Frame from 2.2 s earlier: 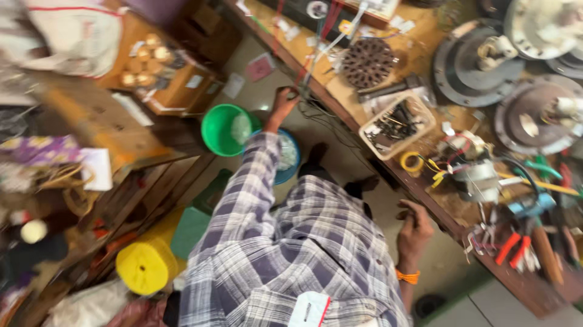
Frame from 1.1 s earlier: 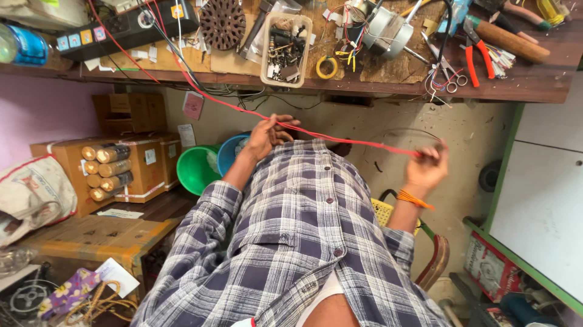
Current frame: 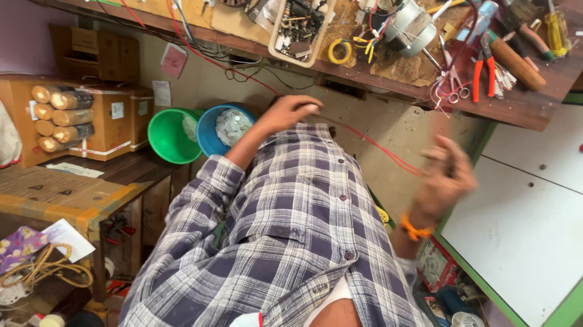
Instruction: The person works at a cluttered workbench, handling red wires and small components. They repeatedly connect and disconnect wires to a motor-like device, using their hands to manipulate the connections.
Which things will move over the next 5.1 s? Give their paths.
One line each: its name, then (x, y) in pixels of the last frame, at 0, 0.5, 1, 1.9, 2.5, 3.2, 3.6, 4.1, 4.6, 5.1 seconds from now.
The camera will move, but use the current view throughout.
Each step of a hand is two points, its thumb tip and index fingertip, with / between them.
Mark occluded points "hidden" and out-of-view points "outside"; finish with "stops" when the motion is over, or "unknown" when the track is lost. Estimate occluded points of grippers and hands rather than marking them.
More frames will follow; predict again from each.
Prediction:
red test lead wire: (387, 153) (330, 109) (353, 83) (356, 66) (462, 89) (455, 120) (450, 111) (392, 108) (343, 87) (334, 80)
red test lead wire: (392, 158) (334, 115) (354, 90) (358, 89) (468, 108) (470, 133) (464, 121) (397, 84) (444, 67) (502, 40)
left hand: (315, 107)/(321, 104) (312, 86)/(322, 81) (353, 93)/(361, 89) (355, 83)/(354, 86) outside outside (306, 72)/(318, 65) (376, 101)/(380, 91) (337, 85)/(342, 77) (330, 84)/(327, 79)
right hand: (439, 151)/(441, 142) (367, 145)/(362, 137) (360, 115)/(359, 111) (359, 104)/(360, 105) (446, 124)/(449, 126) (430, 143)/(433, 145) (419, 134)/(426, 136) (410, 109)/(416, 106) (430, 67)/(434, 68) (498, 62)/(499, 61)

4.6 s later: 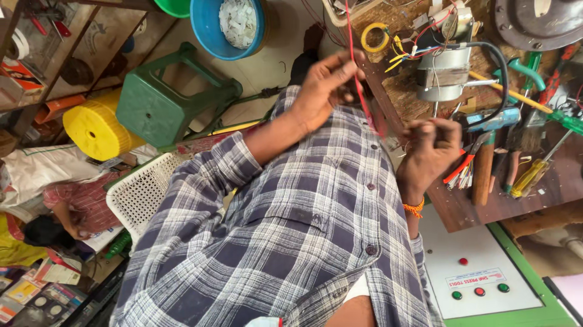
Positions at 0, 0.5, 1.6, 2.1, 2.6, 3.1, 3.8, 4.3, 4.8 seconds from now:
red test lead wire: (355, 73) (357, 57) (367, 53) (363, 53) stops
red test lead wire: (437, 132) (492, 157) (438, 127) (408, 91) (403, 90) (402, 92) (402, 93) (403, 90) (418, 91)
left hand: (349, 67)/(360, 64) (350, 60)/(352, 53) (358, 54)/(362, 51) (354, 54)/(357, 52) (350, 55)/(353, 53) (350, 55)/(353, 51) (352, 56)/(354, 54) stops
right hand: (429, 121)/(431, 125) (473, 163)/(474, 164) (433, 132)/(439, 131) (408, 104)/(413, 100) (401, 103)/(406, 100) (400, 104)/(404, 101) (402, 105)/(407, 101) (403, 102)/(408, 99) (414, 105)/(421, 100)

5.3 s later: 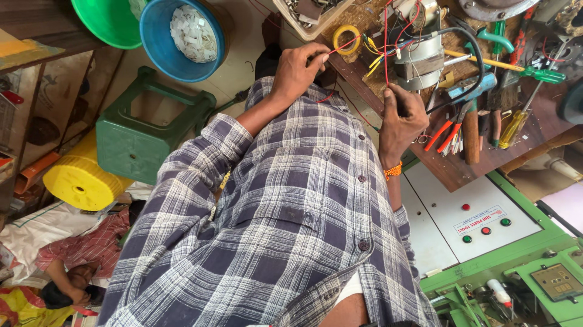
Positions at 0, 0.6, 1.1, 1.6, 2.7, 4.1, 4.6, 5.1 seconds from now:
red test lead wire: (387, 77) (382, 78) (382, 78) (390, 75) (417, 86) (432, 95) (438, 96) (441, 98)
right hand: (389, 91)/(393, 85) (385, 90)/(390, 84) (384, 89)/(387, 84) (390, 91)/(394, 86) (413, 102)/(416, 97) (428, 110)/(429, 106) (435, 111)/(435, 106) (440, 113)/(439, 107)

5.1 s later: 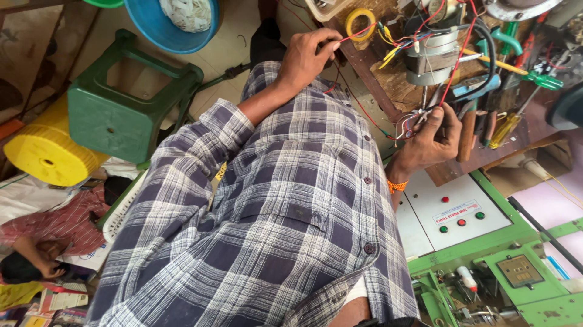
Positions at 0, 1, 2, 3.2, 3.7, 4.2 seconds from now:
red test lead wire: (346, 39) (346, 61) (409, 159) (315, 138) hidden hidden
red test lead wire: (445, 95) (442, 97) (414, 158) (324, 139) hidden hidden
left hand: (337, 42)/(340, 38) (332, 83)/(336, 81) outside outside outside (351, 17)/(360, 12)
right hand: (441, 110)/(441, 104) (425, 113)/(427, 106) (468, 192)/(471, 187) (349, 201)/(344, 193) (355, 169)/(347, 160) (410, 192)/(402, 182)

